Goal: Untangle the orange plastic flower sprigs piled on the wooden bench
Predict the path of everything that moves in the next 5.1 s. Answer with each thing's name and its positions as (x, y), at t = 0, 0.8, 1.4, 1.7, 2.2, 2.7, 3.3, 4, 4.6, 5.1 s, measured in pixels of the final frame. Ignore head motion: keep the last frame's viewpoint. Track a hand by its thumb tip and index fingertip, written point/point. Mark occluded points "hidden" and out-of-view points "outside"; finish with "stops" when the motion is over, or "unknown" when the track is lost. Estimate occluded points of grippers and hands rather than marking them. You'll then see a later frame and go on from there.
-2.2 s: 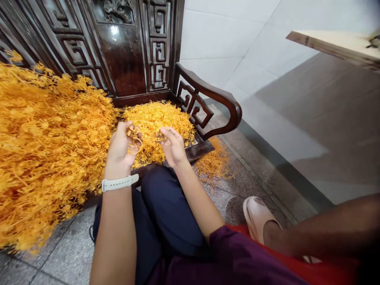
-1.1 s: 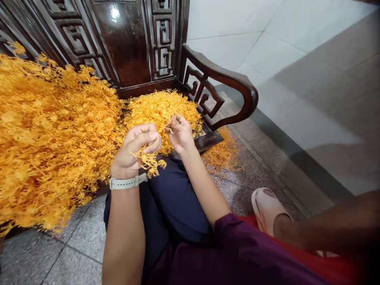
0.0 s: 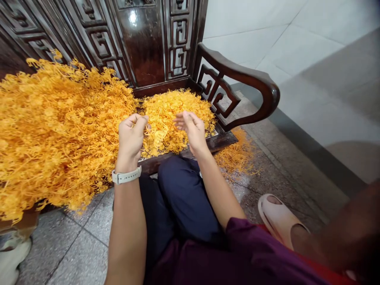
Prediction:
orange plastic flower sprig: (145, 141) (156, 136) (144, 128) (122, 128) (121, 131) (137, 127) (141, 123) (154, 131) (154, 135) (124, 124)
left hand: (146, 117)/(145, 127) (141, 108)/(144, 121) (132, 108)/(127, 120) (109, 113)/(105, 118) (116, 117)/(110, 117) (136, 118)/(127, 113) (137, 110)/(134, 114) (150, 110)/(146, 113) (142, 114)/(142, 119) (114, 110)/(114, 111)
right hand: (183, 112)/(176, 117) (165, 139)/(168, 145) (158, 167)/(158, 176) (167, 179)/(164, 185) (183, 118)/(187, 110) (196, 144)/(195, 139) (189, 136)/(186, 132) (171, 134)/(160, 135) (166, 140)/(167, 149) (175, 150)/(172, 154)

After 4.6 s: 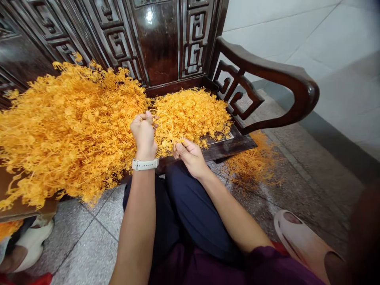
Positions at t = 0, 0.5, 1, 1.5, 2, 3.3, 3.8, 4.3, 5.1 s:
orange plastic flower sprig: (163, 136) (134, 123) (154, 122) (163, 127) (162, 133) (163, 137) (163, 129) (127, 119) (144, 104)
left hand: (152, 114)/(152, 120) (125, 109)/(125, 111) (145, 103)/(146, 109) (153, 109)/(155, 114) (159, 106)/(158, 113) (152, 113)/(153, 115) (152, 108)/(153, 108) (119, 100)/(119, 107) (134, 93)/(140, 107)
right hand: (176, 143)/(176, 152) (185, 154)/(181, 157) (170, 126)/(171, 131) (169, 167)/(172, 176) (171, 141)/(167, 135) (164, 149)/(177, 159) (170, 149)/(180, 159) (173, 175)/(177, 186) (183, 76)/(181, 80)

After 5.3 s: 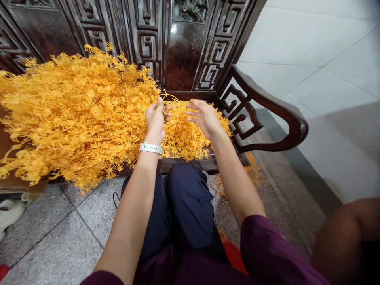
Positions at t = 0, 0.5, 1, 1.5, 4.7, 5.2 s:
orange plastic flower sprig: (169, 103) (175, 111) (184, 119) (203, 141) hidden hidden
left hand: (161, 91)/(163, 106) (169, 93)/(170, 106) (165, 99)/(160, 104) (140, 98)/(136, 102) (205, 157)/(203, 154) (130, 103)/(121, 90)
right hand: (192, 101)/(190, 101) (190, 119)/(192, 120) (203, 131)/(204, 126) (221, 147)/(219, 141) unknown

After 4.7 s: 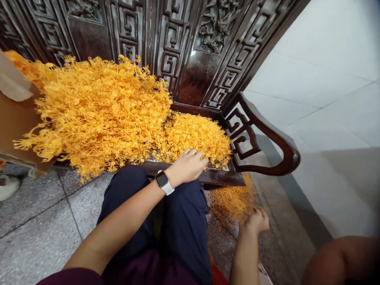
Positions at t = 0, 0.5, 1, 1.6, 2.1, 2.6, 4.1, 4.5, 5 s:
orange plastic flower sprig: hidden hidden hidden (150, 82) (142, 104) (176, 98) (275, 110) (224, 126) (203, 133)
left hand: (204, 167)/(202, 164) (147, 107)/(141, 94) (138, 116)/(130, 92) (137, 108)/(127, 90) (133, 107)/(122, 94) (126, 106)/(113, 82) (189, 104)/(185, 104) (217, 139)/(206, 143) (196, 142)/(187, 147)

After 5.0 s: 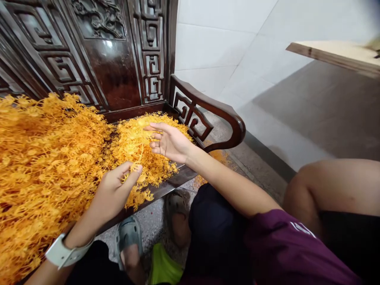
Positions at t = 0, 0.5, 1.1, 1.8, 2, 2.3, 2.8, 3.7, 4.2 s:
orange plastic flower sprig: (141, 154) (141, 160) (144, 177) (135, 178) (140, 176) (145, 170) (154, 194) (150, 167) (166, 182)
left hand: (140, 169)/(132, 182) (130, 181)/(128, 181) (126, 192)/(127, 190) (124, 181)/(114, 198) (123, 182)/(113, 199) (132, 187)/(127, 202) (138, 201)/(141, 201) (145, 170)/(131, 184) (151, 180)/(140, 198)
right hand: (149, 125)/(149, 128) (141, 134)/(146, 141) (162, 152)/(164, 151) (141, 173)/(142, 170) (144, 165)/(152, 166) (149, 148)/(157, 149) (183, 107)/(186, 113) (148, 155)/(155, 155) (169, 133)/(172, 132)

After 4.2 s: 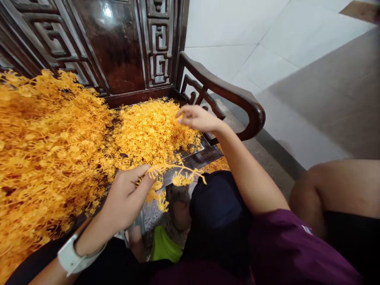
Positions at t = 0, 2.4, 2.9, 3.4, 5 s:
orange plastic flower sprig: (172, 174) hidden hidden (118, 154) (100, 143)
right hand: (175, 120)/(178, 119) (187, 234)/(188, 227) (191, 221)/(193, 219) (203, 181)/(204, 183) (222, 192)/(225, 204)

